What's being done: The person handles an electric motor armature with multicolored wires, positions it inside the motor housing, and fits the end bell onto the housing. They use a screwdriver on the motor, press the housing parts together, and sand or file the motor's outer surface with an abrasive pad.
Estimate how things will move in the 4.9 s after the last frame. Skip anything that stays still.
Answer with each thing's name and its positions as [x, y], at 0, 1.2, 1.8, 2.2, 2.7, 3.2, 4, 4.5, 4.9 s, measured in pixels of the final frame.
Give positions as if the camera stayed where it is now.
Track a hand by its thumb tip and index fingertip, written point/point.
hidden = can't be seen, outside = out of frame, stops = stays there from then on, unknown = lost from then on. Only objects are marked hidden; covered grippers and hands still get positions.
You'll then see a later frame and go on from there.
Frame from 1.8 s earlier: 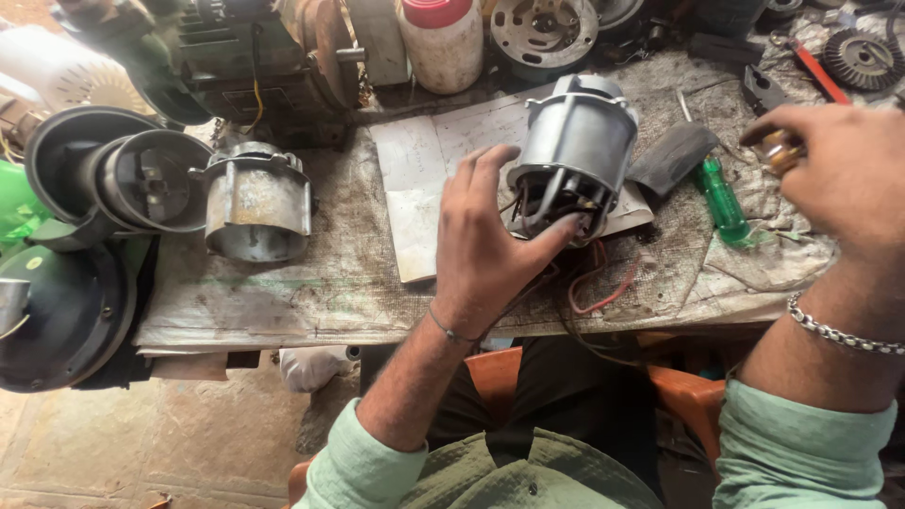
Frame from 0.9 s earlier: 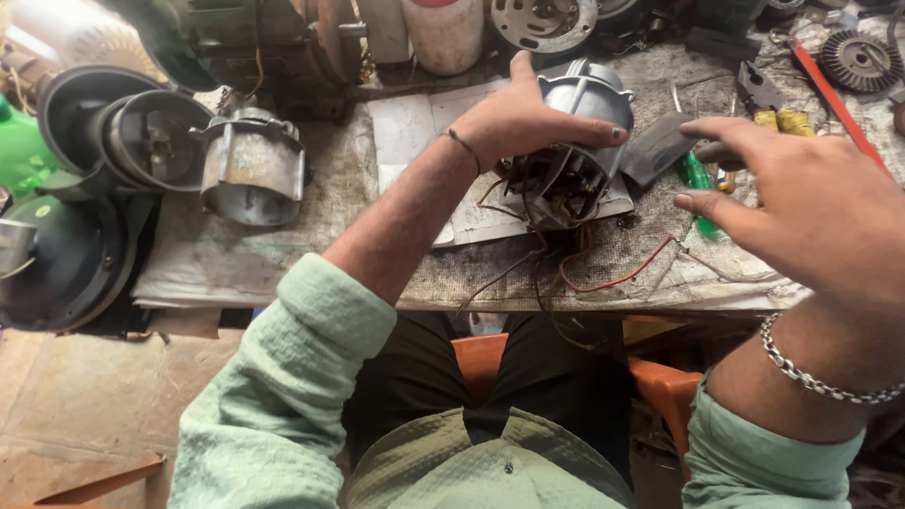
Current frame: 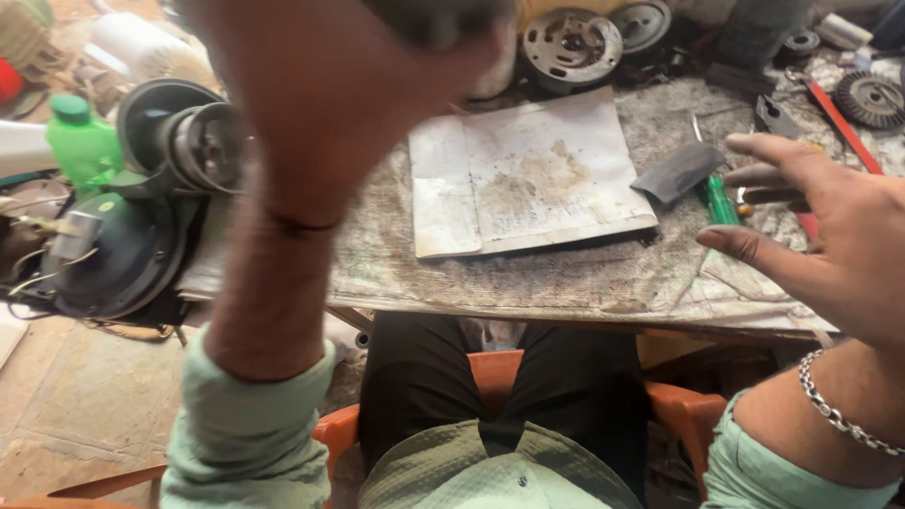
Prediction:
silver electric motor with wires: [431, 17] [578, 194] [589, 188] [590, 180] [583, 189] [580, 198] [570, 205] [562, 204] [561, 208]
left hand: [428, 56]/outside [654, 241]/[698, 203] [634, 230]/[714, 203] [647, 234]/[718, 183] [643, 260]/[716, 210] [644, 284]/[706, 247] [538, 245]/[566, 188] [531, 256]/[551, 196] unknown
right hand: [704, 236]/[743, 134] [647, 223]/[663, 161] [656, 206]/[679, 145] [654, 215]/[685, 146] [642, 214]/[677, 143] [638, 222]/[676, 146] [630, 220]/[665, 152] [612, 229]/[663, 156] [628, 220]/[670, 157]

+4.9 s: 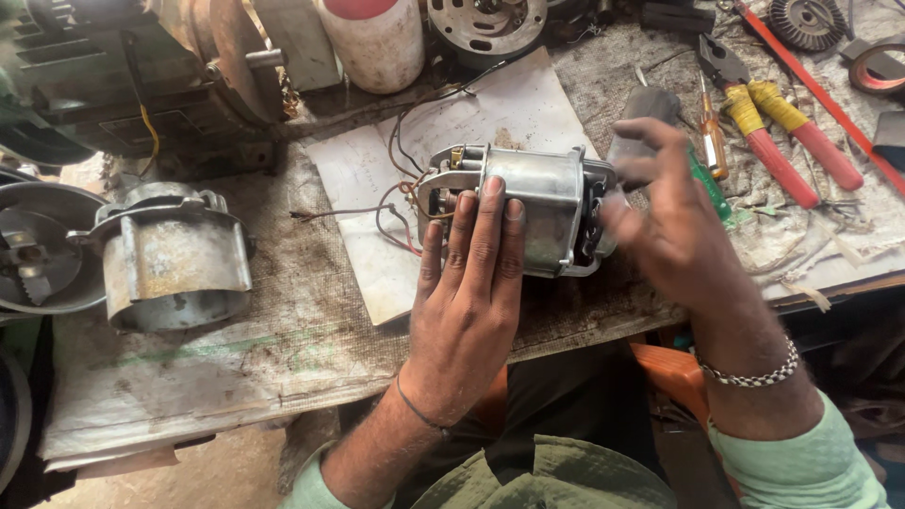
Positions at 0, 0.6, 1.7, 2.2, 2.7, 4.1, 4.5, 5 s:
right hand: [604, 215]/[628, 127] [599, 222]/[617, 127] [592, 241]/[619, 129] [585, 243]/[621, 127] [803, 309]/[880, 234] [635, 369]/[618, 348] [637, 365]/[619, 340] [632, 370]/[617, 337]

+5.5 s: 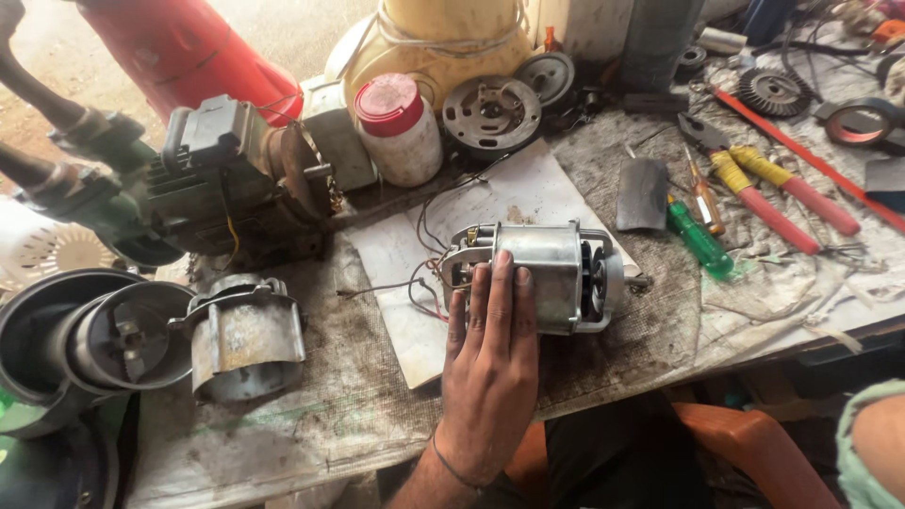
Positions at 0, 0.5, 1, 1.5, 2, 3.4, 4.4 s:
silver electric motor with wires: [534, 279] [536, 277] [529, 282] [523, 284] [522, 287] [485, 245] [485, 272]
grey and blue sandpaper piece: [642, 194] [642, 194] [642, 194] [642, 194] [642, 194] [673, 196] [610, 247]
left hand: [518, 333]/[517, 270] [517, 333]/[525, 272] [511, 327]/[527, 274] [506, 331]/[517, 277] [521, 329]/[513, 284] [489, 302]/[477, 219] [553, 320]/[524, 240]
right hand: [714, 411]/[717, 341] [595, 321]/[597, 227] [602, 292]/[602, 196] [601, 304]/[609, 194] [592, 303]/[609, 196] [653, 222]/[640, 191] [599, 253]/[593, 217]

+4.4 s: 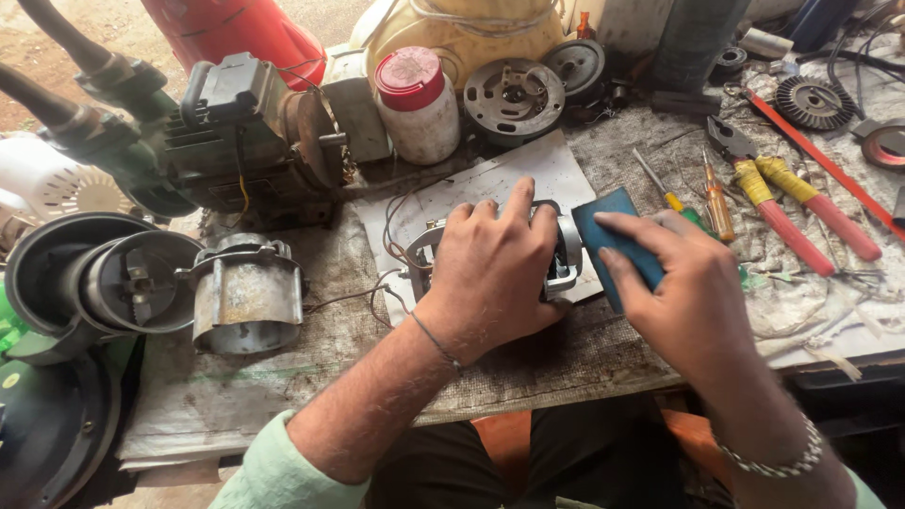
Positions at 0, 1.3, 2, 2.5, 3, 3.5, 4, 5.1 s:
silver electric motor with wires: [489, 257] [495, 271] stops
grey and blue sandpaper piece: [618, 246] [605, 258] [606, 265] [601, 267] [605, 278] [602, 275] [601, 275] [593, 253]
left hand: [551, 313]/[531, 229] [554, 306]/[566, 245] [552, 315]/[562, 249] [548, 314]/[555, 248] [552, 312]/[555, 252] [550, 316]/[560, 251] [551, 322]/[559, 239] [557, 319]/[562, 241]
right hand: [606, 250]/[604, 214] [599, 269]/[582, 239] [602, 269]/[585, 243] [598, 278]/[581, 251] [612, 287]/[593, 257] [612, 292]/[585, 255] [616, 301]/[582, 257] [609, 288]/[581, 250]

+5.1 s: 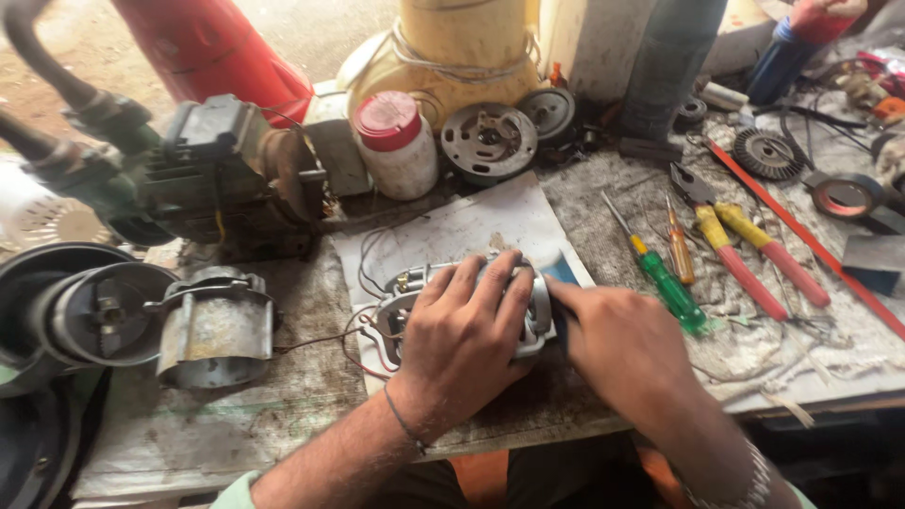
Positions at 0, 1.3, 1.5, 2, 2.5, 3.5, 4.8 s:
grey and blue sandpaper piece: [563, 291] [564, 299] [561, 295] [554, 290] [562, 299] [566, 317] [563, 297]
left hand: [527, 357]/[529, 282] [527, 353]/[522, 291] [531, 352]/[524, 280] [531, 348]/[517, 284] [526, 345]/[519, 290] [522, 357]/[520, 300] [530, 360]/[526, 300]
right hand: [579, 326]/[553, 287] [570, 318]/[546, 283] [581, 325]/[554, 291] [570, 309]/[548, 280] [575, 317]/[552, 286] [558, 324]/[544, 300] [559, 314]/[545, 290]

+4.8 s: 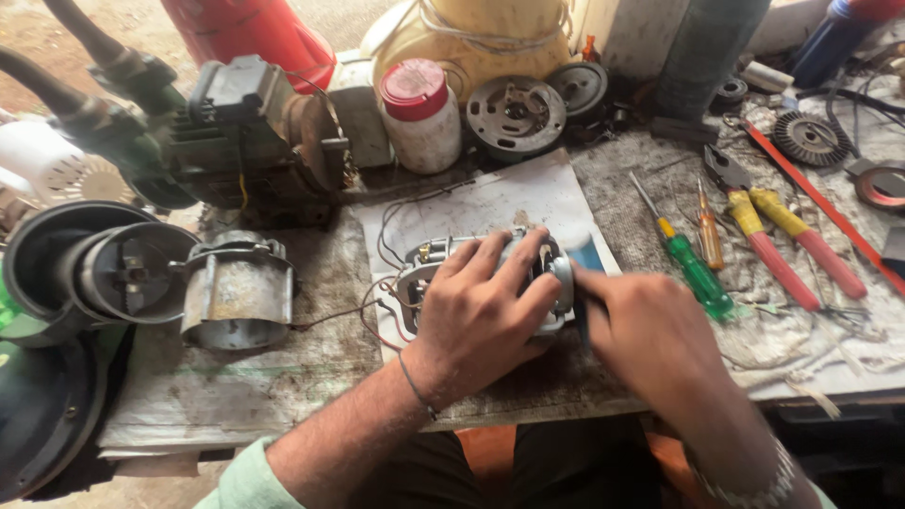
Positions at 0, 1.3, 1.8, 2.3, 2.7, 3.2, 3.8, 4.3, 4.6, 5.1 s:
grey and blue sandpaper piece: [587, 277] [584, 276] [584, 272] [584, 274] [593, 295] [593, 295] [590, 281] stops
left hand: [550, 338]/[550, 276] [548, 340]/[550, 270] [547, 336]/[548, 256] [549, 336]/[546, 273] [550, 335]/[547, 264] [554, 331]/[545, 259] [553, 325]/[548, 267] [551, 335]/[548, 257] [549, 339]/[550, 267] [549, 345]/[548, 264]

